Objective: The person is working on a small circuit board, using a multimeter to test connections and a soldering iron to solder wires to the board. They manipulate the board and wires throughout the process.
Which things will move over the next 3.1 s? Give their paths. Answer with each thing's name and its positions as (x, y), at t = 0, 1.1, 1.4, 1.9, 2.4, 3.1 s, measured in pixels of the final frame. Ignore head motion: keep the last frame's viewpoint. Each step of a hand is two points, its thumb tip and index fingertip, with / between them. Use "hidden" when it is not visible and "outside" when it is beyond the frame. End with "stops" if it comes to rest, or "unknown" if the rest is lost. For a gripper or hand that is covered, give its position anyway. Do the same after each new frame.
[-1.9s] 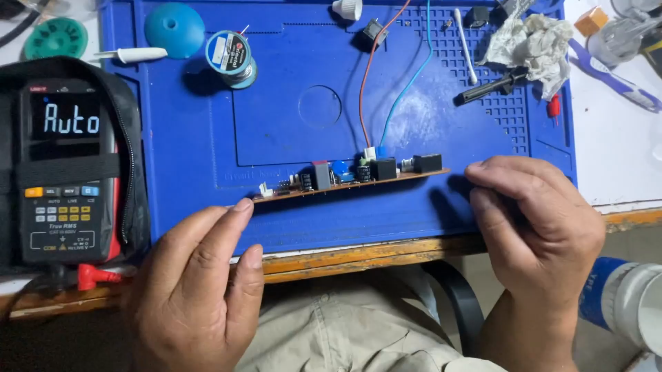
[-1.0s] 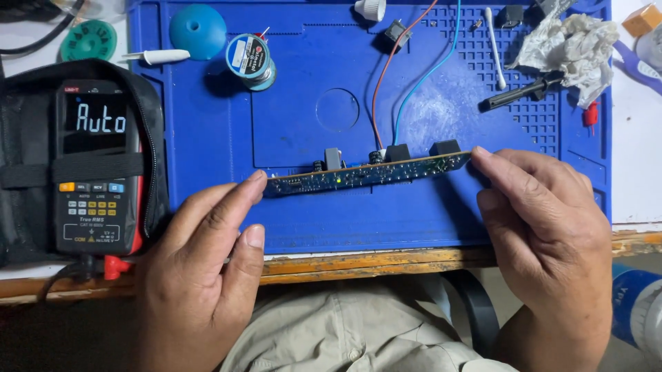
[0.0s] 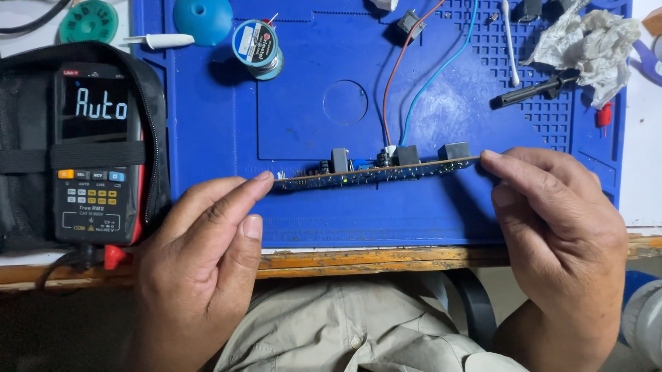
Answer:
long narrow circuit board: (374, 173) (373, 193) (371, 198) (370, 197) (370, 198) (369, 174)
left hand: (251, 221)/(268, 178) (263, 252)/(272, 217) (261, 251)/(278, 226) (267, 254)/(277, 227) (278, 247)/(281, 226) (263, 270)/(265, 242)
right hand: (502, 189)/(490, 159) (488, 208)/(483, 192) (489, 214)/(479, 198) (494, 208)/(483, 193) (468, 198)/(474, 177) (457, 196)/(474, 188)

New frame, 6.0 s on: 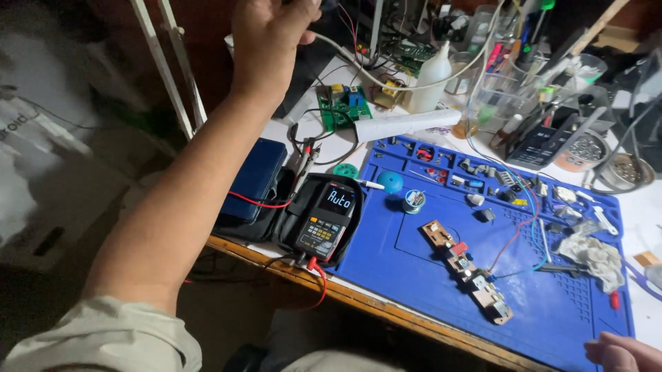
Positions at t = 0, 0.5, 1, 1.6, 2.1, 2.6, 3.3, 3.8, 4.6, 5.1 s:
thin red wire: hidden outside outside outside outside outside outside (487, 309) (481, 292) (481, 293)
thin black wire: hidden (547, 363) outside outside outside outside outside (585, 352) (544, 347) (539, 351)
left hand: outside outside outside outside outside outside outside (471, 315)/(467, 309) (470, 295)/(464, 302) (471, 295)/(462, 306)

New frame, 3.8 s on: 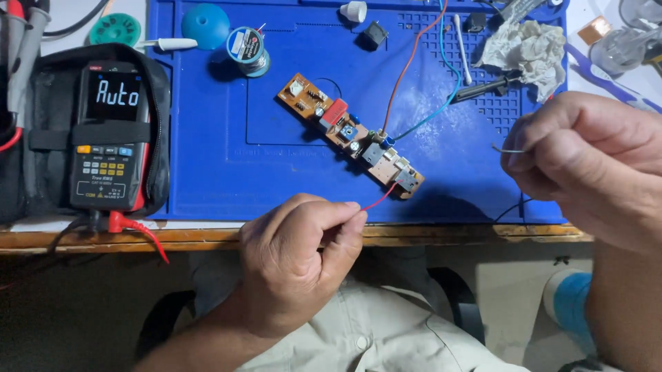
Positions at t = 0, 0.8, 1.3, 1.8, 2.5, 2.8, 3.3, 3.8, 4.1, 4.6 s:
thin red wire: (379, 199) (373, 172) (374, 173) (377, 172) (378, 173) (382, 180) stops
thin black wire: (509, 210) (463, 206) (458, 211) (455, 212) (455, 210) (459, 211) stops
left hand: (360, 215)/(351, 211) (360, 180)/(353, 195) (361, 180)/(351, 201) (361, 180)/(351, 202) (362, 182)/(354, 198) (365, 186)/(358, 200) stops
right hand: (545, 146)/(520, 161) (447, 138)/(446, 140) (435, 144)/(431, 138) (433, 143)/(431, 137) (433, 146)/(430, 137) (448, 151)/(449, 151) (450, 156)/(451, 157) (448, 156)/(449, 157) (444, 158)/(447, 160) (441, 158)/(440, 159)

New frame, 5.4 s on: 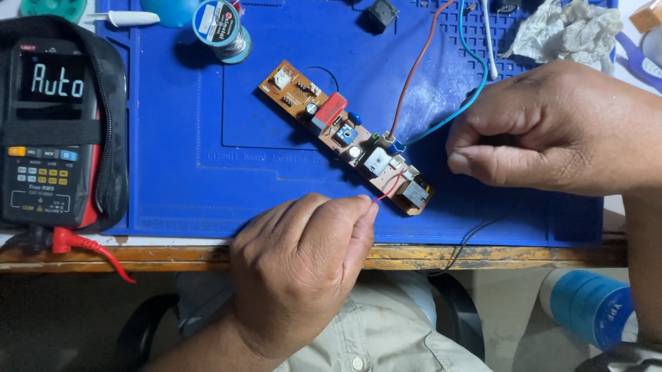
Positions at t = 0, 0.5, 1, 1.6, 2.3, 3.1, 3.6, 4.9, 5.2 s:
left hand: (368, 203)/(359, 218) (369, 201)/(357, 221) (371, 202)/(357, 222) (370, 202)/(357, 224) (361, 200)/(347, 238) (362, 198)/(346, 238) (364, 200)/(351, 232) (368, 202)/(359, 221) (368, 202)/(359, 225)
right hand: (459, 163)/(461, 165) (453, 155)/(450, 148) (449, 149)/(447, 141) (444, 147)/(445, 142) (445, 144)/(448, 143) (446, 144)/(449, 144) (446, 149)/(447, 143) (443, 150)/(446, 146) (447, 150)/(450, 150)

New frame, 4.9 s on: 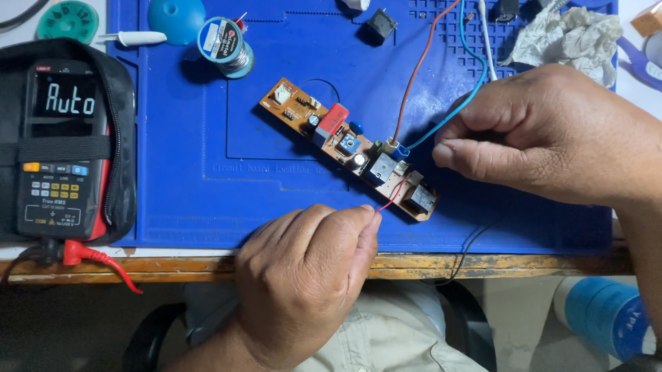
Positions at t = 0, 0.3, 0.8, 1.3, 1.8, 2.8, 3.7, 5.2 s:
long narrow circuit board: (349, 148) (349, 148) (349, 148) (349, 148) (349, 148) (403, 192) (403, 190) (399, 201)
thin red wire: (391, 200) (392, 201) (392, 202) (363, 186) (329, 268) (331, 256) (334, 259) (328, 254)
thin black wire: (472, 238) (473, 238) (475, 239) (469, 236) (459, 243) (428, 249) (393, 298) (480, 251)
left hand: (371, 211)/(362, 230) (371, 211)/(362, 233) (372, 213)/(363, 232) (340, 201)/(346, 189) (322, 140)/(350, 170) (330, 153)/(346, 171) (343, 155)/(359, 176) (345, 141)/(347, 179)
right hand: (446, 157)/(449, 153) (450, 158)/(454, 157) (459, 163)/(461, 166) (494, 148)/(492, 152) (475, 149)/(488, 154) (479, 248)/(456, 238) (466, 256)/(444, 237) (443, 158)/(447, 155)

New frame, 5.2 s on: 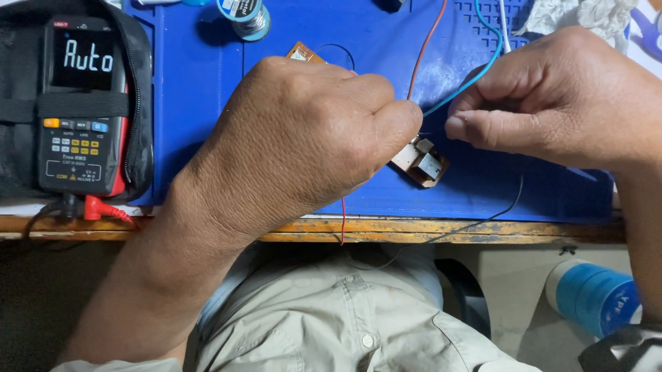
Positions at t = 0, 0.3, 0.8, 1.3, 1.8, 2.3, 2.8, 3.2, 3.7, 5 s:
thin black wire: (486, 220) (490, 220) (491, 220) (496, 222) (500, 223) (499, 222) stops
left hand: (363, 106)/(365, 142) (366, 106)/(366, 140) (365, 105)/(366, 141) (362, 100)/(364, 142) (360, 96)/(363, 144) (359, 96)/(363, 144) (359, 86)/(356, 125) (362, 89)/(356, 126) (358, 94)/(355, 126) (361, 94)/(359, 124)
right hand: (454, 129)/(458, 127) (457, 128)/(469, 135) (457, 130)/(471, 140) (465, 137)/(473, 142) (472, 140)/(480, 143) (471, 139)/(481, 145) (468, 136)/(483, 145) (469, 135)/(485, 147) (468, 132)/(486, 142) (462, 127)/(479, 138)

